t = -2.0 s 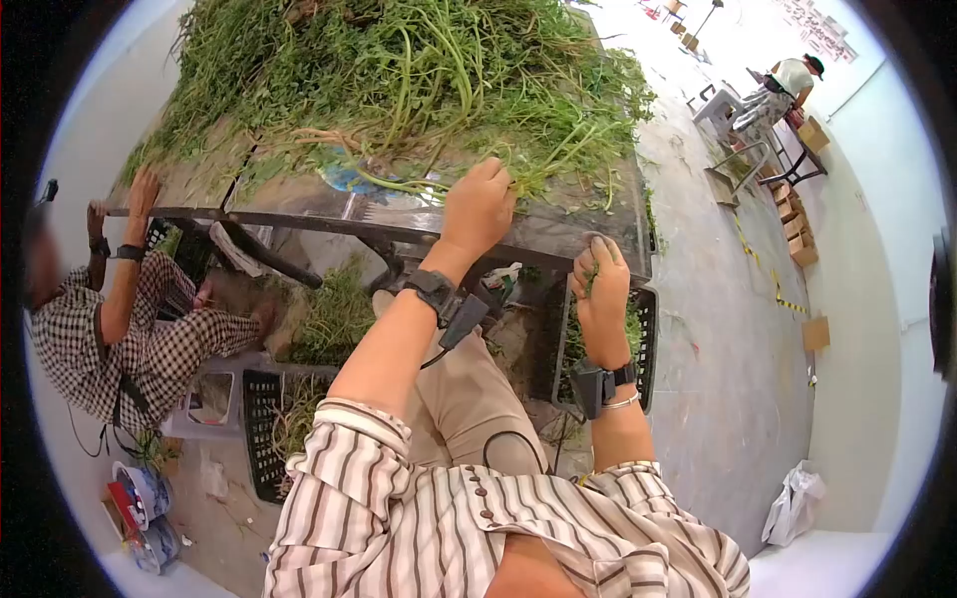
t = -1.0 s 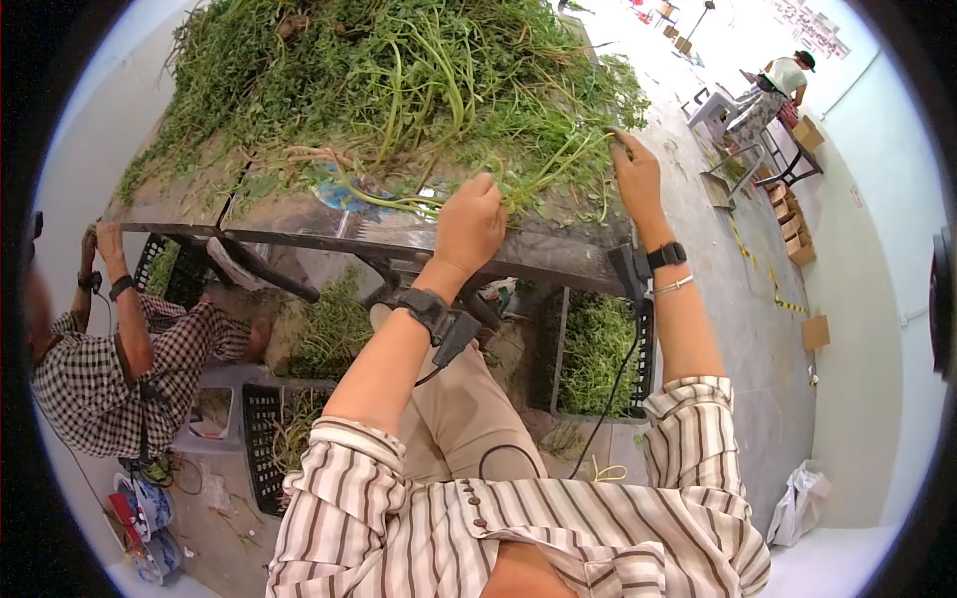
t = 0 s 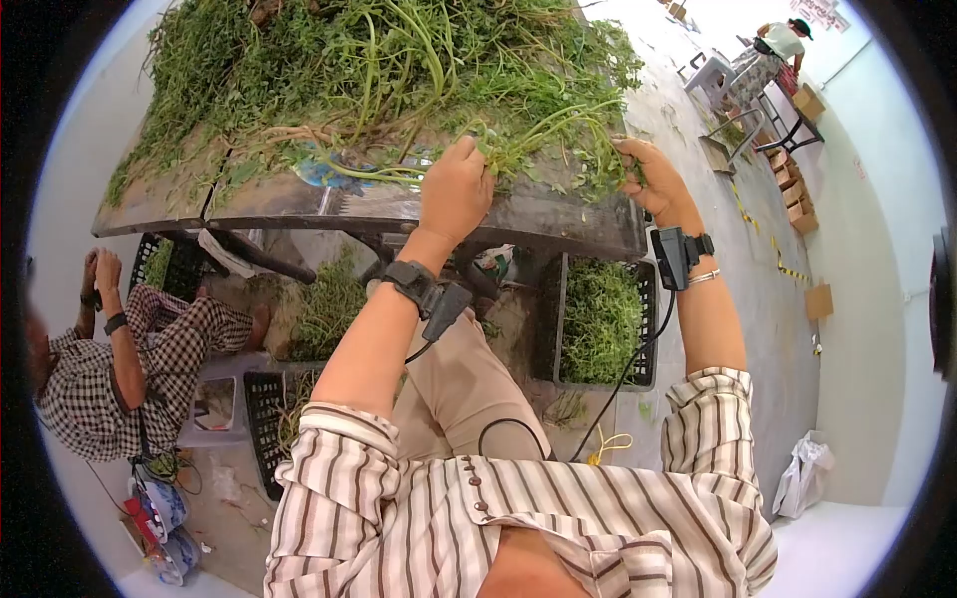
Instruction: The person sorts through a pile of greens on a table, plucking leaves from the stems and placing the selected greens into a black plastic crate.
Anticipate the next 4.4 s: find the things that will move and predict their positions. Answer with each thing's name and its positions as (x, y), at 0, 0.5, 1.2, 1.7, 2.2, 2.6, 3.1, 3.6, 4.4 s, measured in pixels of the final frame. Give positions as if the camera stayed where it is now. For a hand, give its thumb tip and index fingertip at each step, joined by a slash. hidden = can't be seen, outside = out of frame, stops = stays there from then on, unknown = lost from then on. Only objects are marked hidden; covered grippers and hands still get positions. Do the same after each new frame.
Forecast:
handful of plucked green leaves: (630, 169) (628, 173) (624, 179) (618, 178) (625, 186) (629, 197) (628, 200) (629, 207) (629, 208)
left hand: (486, 170)/(478, 169) (485, 168)/(478, 169) (485, 173)/(481, 155) (486, 171)/(487, 150) (490, 171)/(488, 152) (488, 170)/(487, 152) (493, 169)/(486, 153) stops
right hand: (618, 138)/(622, 144) (623, 148)/(619, 155) (620, 154)/(614, 153) (606, 160)/(597, 153) (622, 156)/(607, 148) (619, 165)/(607, 163) (616, 164)/(604, 164) (618, 179)/(605, 176) (619, 173)/(608, 172)

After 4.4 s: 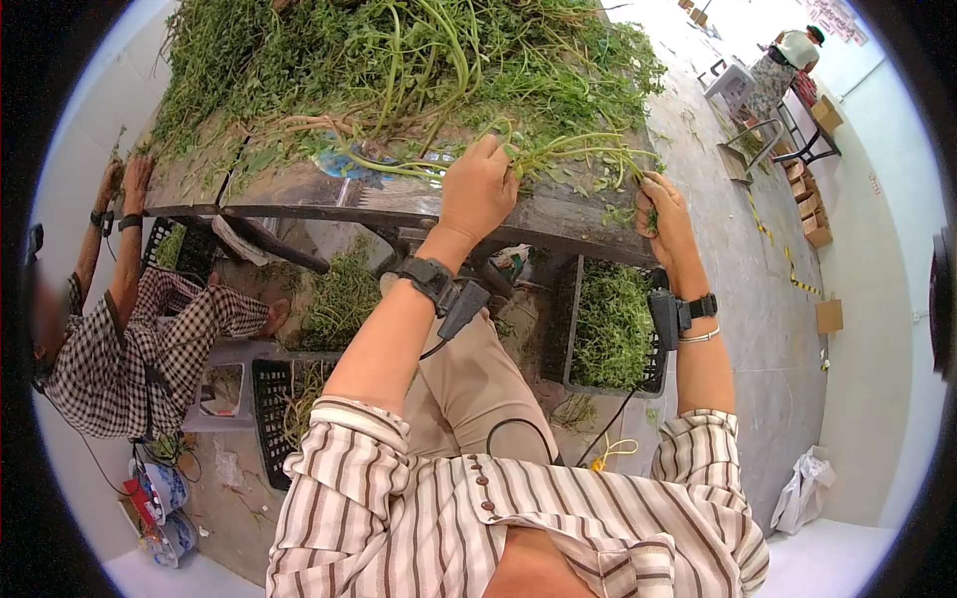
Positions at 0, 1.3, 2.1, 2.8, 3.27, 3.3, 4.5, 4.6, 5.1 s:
right hand: (643, 179)/(631, 177) (645, 186)/(635, 197) (646, 197)/(643, 197) (643, 200)/(636, 196) (644, 201)/(638, 197) (643, 201)/(637, 197) (646, 200)/(644, 195) stops

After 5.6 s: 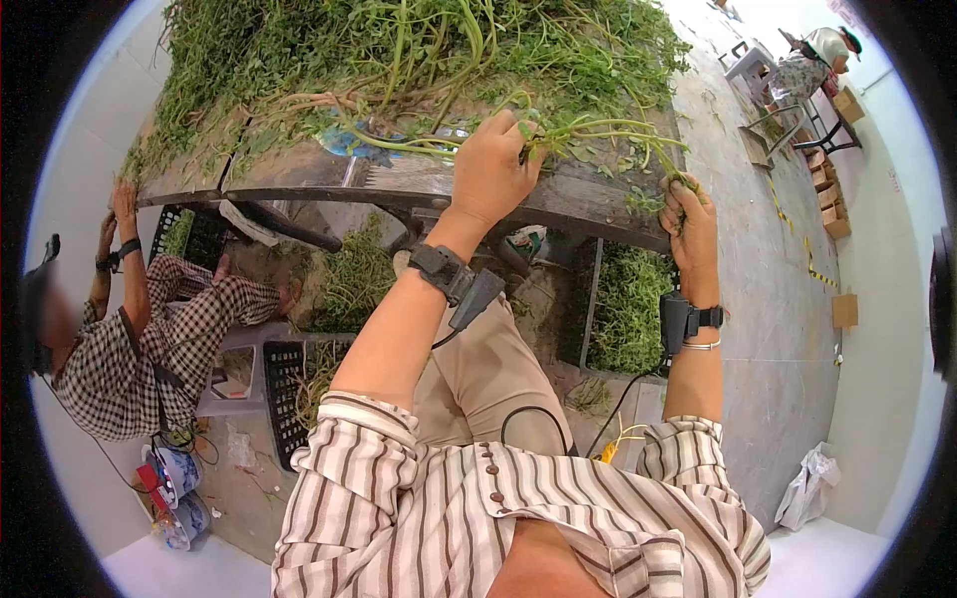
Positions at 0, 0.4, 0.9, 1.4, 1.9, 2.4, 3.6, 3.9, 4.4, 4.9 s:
long branching green plant stem: (543, 136) (543, 136) (543, 136) (540, 137) (537, 138) (531, 138) (522, 132) (530, 134) (535, 135) (537, 138)
handful of plucked green leaves: (680, 215) (681, 214) (681, 215) (681, 213) (692, 180) (736, 173) (711, 296) (694, 235) (638, 173) (612, 162)
right hand: (675, 184)/(672, 178) (676, 182)/(674, 177) (676, 183)/(674, 177) (673, 179)/(669, 175) (689, 165)/(681, 159) (742, 161)/(736, 157) (719, 284)/(714, 282) (688, 229)/(681, 225) (630, 175)/(633, 173) (604, 163)/(609, 158)

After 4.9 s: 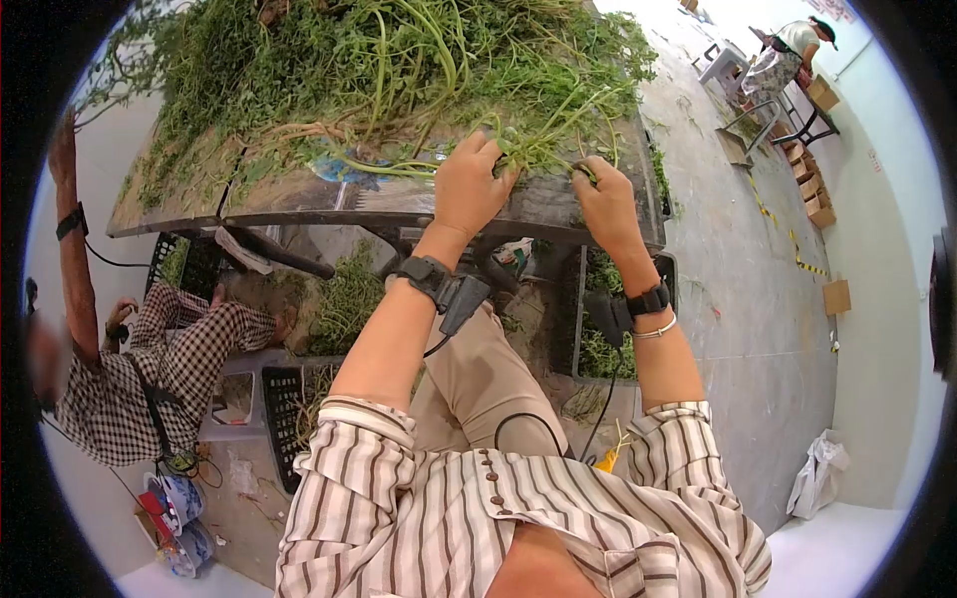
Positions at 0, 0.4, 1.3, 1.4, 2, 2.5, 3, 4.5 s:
handful of plucked green leaves: (585, 172) (568, 172) (562, 178) (562, 179) (562, 180) (562, 181) (564, 182) (566, 195)
right hand: (576, 174)/(581, 169) (558, 174)/(565, 170) (554, 180)/(554, 170) (554, 180)/(554, 170) (554, 181)/(554, 172) (553, 182)/(553, 172) (555, 183)/(555, 172) (553, 190)/(555, 178)

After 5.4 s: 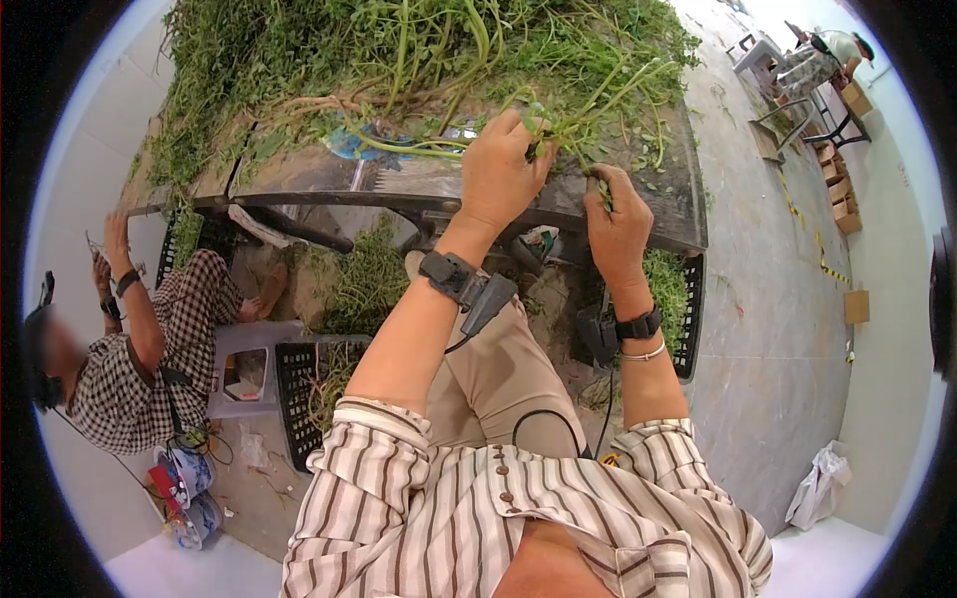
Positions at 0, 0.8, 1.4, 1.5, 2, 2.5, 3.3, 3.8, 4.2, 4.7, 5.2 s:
long branching green plant stem: (547, 136) (552, 136) (548, 136) (548, 135) (547, 132) (547, 133) (550, 138) (530, 131) (526, 129) (542, 142) (546, 135)
handful of plucked green leaves: (604, 191) (621, 187) (605, 162) (601, 153) (585, 146) (572, 174) (565, 174) (727, 276) hidden hidden hidden
right hand: (593, 185)/(594, 169) (607, 180)/(607, 169) (593, 158)/(592, 150) (589, 152)/(587, 143) (575, 144)/(572, 128) (564, 170)/(557, 147) (565, 173)/(575, 165) (716, 260)/(719, 254) (725, 311)/(737, 297) (647, 191)/(650, 206) (647, 183)/(653, 195)

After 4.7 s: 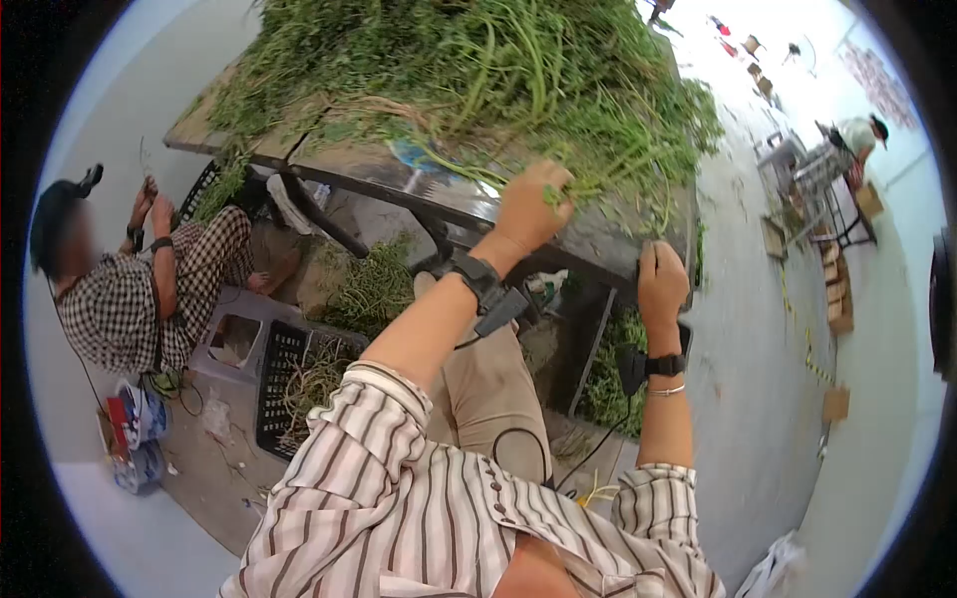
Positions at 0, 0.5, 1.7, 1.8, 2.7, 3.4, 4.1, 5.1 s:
long branching green plant stem: (576, 190) (581, 185) (553, 169) stops
left hand: (570, 196)/(566, 181) (575, 190)/(570, 175) (469, 140)/(464, 107) (468, 128)/(464, 96) (442, 133)/(423, 110) (438, 128)/(422, 113) (436, 128)/(419, 112) (436, 137)/(422, 121)
right hand: (651, 245)/(652, 259) (653, 240)/(656, 252) (653, 244)/(656, 255) (650, 242)/(654, 253) (650, 241)/(653, 247) (652, 239)/(654, 247) (653, 238)/(656, 249) (606, 265)/(609, 265)

